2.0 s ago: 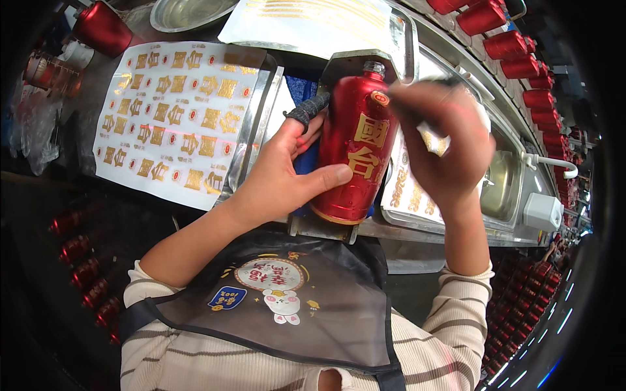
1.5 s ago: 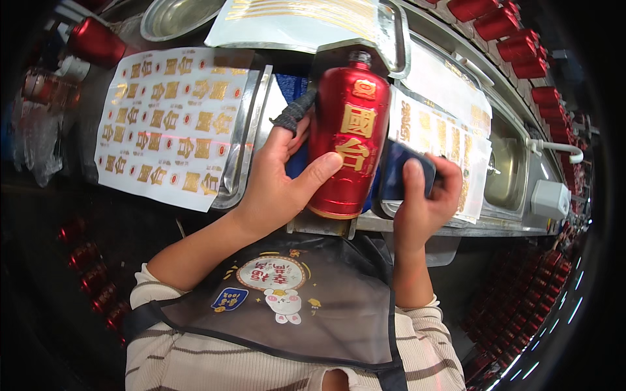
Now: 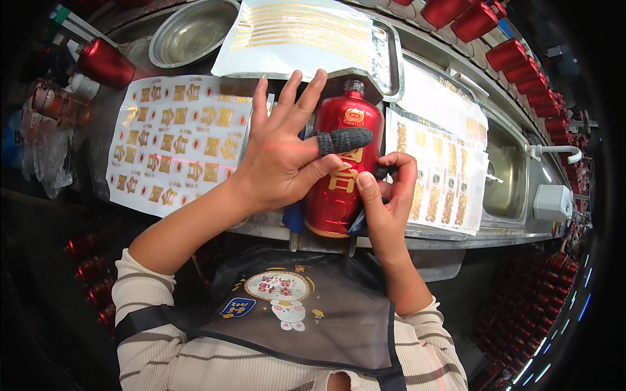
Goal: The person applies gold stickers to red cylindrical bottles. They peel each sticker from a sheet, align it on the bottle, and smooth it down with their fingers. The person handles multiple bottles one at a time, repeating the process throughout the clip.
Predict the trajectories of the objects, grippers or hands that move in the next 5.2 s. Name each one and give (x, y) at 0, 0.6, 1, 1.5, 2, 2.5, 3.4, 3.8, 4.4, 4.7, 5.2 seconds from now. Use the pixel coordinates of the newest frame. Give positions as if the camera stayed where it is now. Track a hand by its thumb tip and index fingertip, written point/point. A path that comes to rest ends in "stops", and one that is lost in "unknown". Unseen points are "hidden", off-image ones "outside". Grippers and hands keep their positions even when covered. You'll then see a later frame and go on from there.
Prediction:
blue squeegee card: (364, 213) (366, 213) (377, 168) (381, 169) (380, 178) (400, 138) (396, 176) (388, 175) (474, 230) (496, 211) (508, 210)
gold dragon sticker strip: hidden hidden hidden (474, 191) (474, 191) (474, 191) (474, 191) (474, 191) (477, 194) (487, 182) (496, 181)
left hand: (338, 163)/(326, 144) (322, 120)/(336, 100) (347, 105)/(344, 101) (348, 103)/(345, 99) (346, 140)/(345, 109) (345, 209)/(337, 184) (333, 167)/(323, 136) (338, 208)/(337, 168) (278, 177)/(272, 127) (271, 170)/(269, 127) (249, 152)/(256, 114)
right hand: (362, 173)/(382, 157) (362, 168)/(381, 154) (365, 106)/(378, 105) (362, 116)/(375, 106) (376, 117)/(378, 107) (405, 125)/(408, 107) (395, 162)/(406, 155) (383, 171)/(396, 162) (476, 201)/(476, 205) (495, 190)/(497, 192) (508, 190)/(511, 188)

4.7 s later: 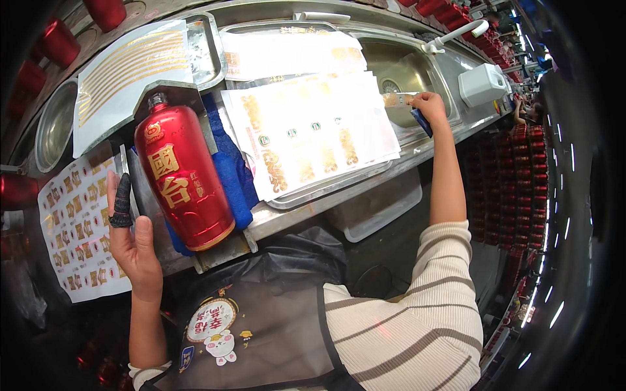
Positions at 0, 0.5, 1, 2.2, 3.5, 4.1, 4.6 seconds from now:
blue squeegee card: (422, 121) (430, 114) (441, 103) (282, 227) (285, 214) (267, 226) (267, 227)
gold dragon sticker strip: (396, 100) (402, 93) (300, 148) (201, 214) (204, 213) stops
left hand: (139, 216)/(123, 180) (111, 213)/(101, 178) (263, 182)/(251, 104) (162, 227)/(154, 214) (163, 214)/(143, 177) (179, 211)/(163, 169) (180, 210)/(165, 170)
right hand: (409, 102)/(412, 103) (419, 94)/(422, 91) (375, 132)/(390, 115) (236, 193)/(240, 194) (244, 177)/(242, 162) (221, 191)/(228, 159) (223, 189)/(229, 157)

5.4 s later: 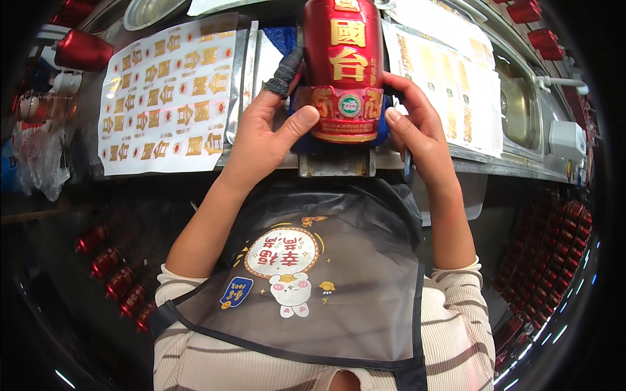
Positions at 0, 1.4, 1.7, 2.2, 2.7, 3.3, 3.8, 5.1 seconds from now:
blue squeegee card: (407, 162) (433, 121) (374, 117) (396, 124) (407, 112) (359, 139) (404, 163) (397, 123)
gold dragon sticker strip: (349, 107) (351, 108) (326, 106) (348, 108) (352, 109) (352, 103) (346, 108) (372, 107)
left hand: (321, 112)/(307, 67) (328, 123)/(307, 62) (327, 121)/(304, 64) (327, 125)/(304, 68) (335, 139)/(320, 120) (310, 165)/(295, 158) (350, 143)/(318, 63) (358, 98)/(335, 72)
right hand: (386, 111)/(381, 77) (440, 92)/(429, 84) (374, 110)/(386, 90) (403, 109)/(418, 96) (396, 108)/(413, 92) (353, 183)/(332, 167) (398, 145)/(404, 102) (383, 122)/(399, 104)

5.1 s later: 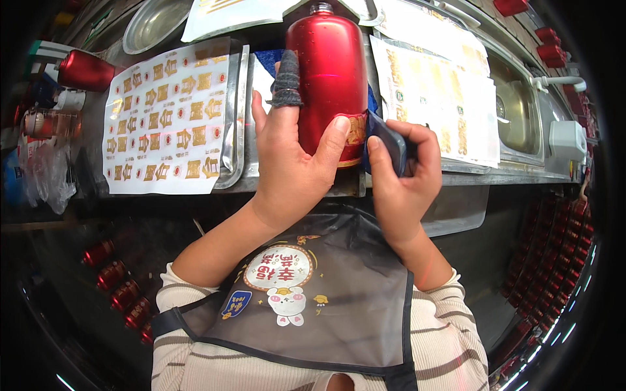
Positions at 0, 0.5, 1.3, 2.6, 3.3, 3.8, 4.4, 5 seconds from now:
blue squeegee card: (385, 143) (312, 182) (370, 132) (400, 179) (383, 170) (397, 147) (364, 151) (402, 126)
gold dragon sticker strip: (356, 130) (349, 128) (327, 132) (326, 131) (328, 129) (332, 133) (314, 135) (316, 135)
left hand: (343, 121)/(322, 95) (274, 135)/(262, 89) (342, 164)/(303, 79) (333, 163)/(287, 79) (339, 139)/(298, 93) (337, 166)/(300, 90) (336, 165)/(290, 91) (336, 170)/(307, 97)
right hand: (372, 142)/(387, 124) (338, 181)/(315, 169) (369, 134)/(375, 118) (390, 123)/(381, 122) (348, 134)/(368, 114) (400, 134)/(405, 107) (376, 137)/(388, 123) (399, 122)/(409, 114)

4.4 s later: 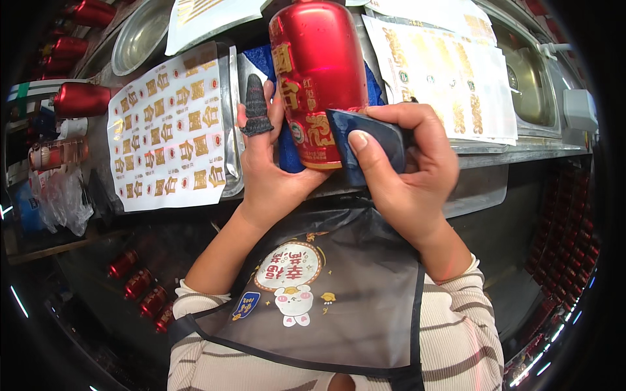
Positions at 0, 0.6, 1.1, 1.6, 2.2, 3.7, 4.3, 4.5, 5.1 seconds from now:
blue squeegee card: (366, 145) (406, 112) (353, 166) (347, 182) (389, 138) (410, 138) (390, 137) (396, 145) (358, 134)
gold dragon sticker strip: (313, 132) (314, 133) (340, 129) (345, 129) (339, 132) (319, 133) (316, 133) (320, 131) (325, 129)
left hand: (340, 160)/(283, 88) (340, 166)/(299, 94) (323, 156)/(315, 115) (347, 160)/(327, 91) (330, 161)/(278, 90) (338, 175)/(285, 93) (333, 168)/(275, 82) (341, 165)/(281, 79) (352, 156)/(310, 72)
right hand: (378, 128)/(389, 111) (402, 109)/(413, 98) (366, 180)/(346, 179) (364, 180)/(347, 168) (381, 129)/(393, 111) (404, 119)/(412, 107) (383, 127)/(396, 105) (391, 131)/(408, 104) (355, 162)/(340, 148)

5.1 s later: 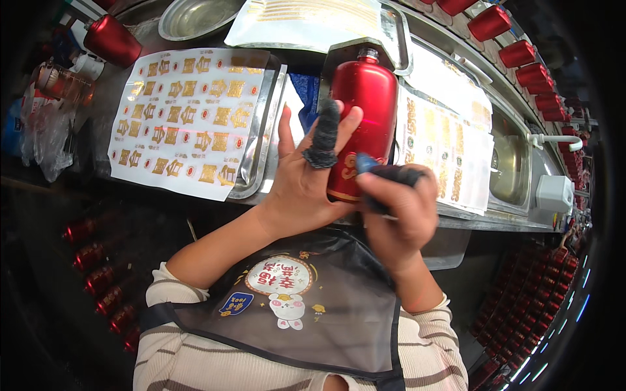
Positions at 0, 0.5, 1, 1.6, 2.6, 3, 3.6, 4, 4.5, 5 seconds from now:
red bottle with gold characters: (364, 122) (355, 123) (353, 125) (283, 206) (158, 357) (148, 352) (146, 349) (129, 374) (129, 374) hidden
blue squeegee card: (377, 178) (379, 211) (382, 179) hidden hidden hidden hidden hidden (459, 227) (451, 210)
gold dragon sticker strip: (350, 166) (361, 170) (354, 165) (317, 255) hidden hidden hidden hidden hidden hidden
left hand: (357, 194)/(359, 119) (342, 225)/(351, 173) (363, 57)/(335, 70) (221, 131)/(223, 131) (147, 367)/(151, 371) (140, 360)/(145, 364) (126, 360)/(132, 368) (77, 276)/(71, 278) (114, 57)/(92, 62) (104, 26)/(80, 41)
right hand: (364, 199)/(364, 184) (377, 204)/(385, 190) (347, 194)/(390, 136) (338, 244)/(324, 198) (361, 46)/(353, 21) (409, 32)/(409, 18) (477, 55)/(472, 38) (472, 90)/(466, 64) (459, 179)/(466, 142) (449, 171)/(454, 145)

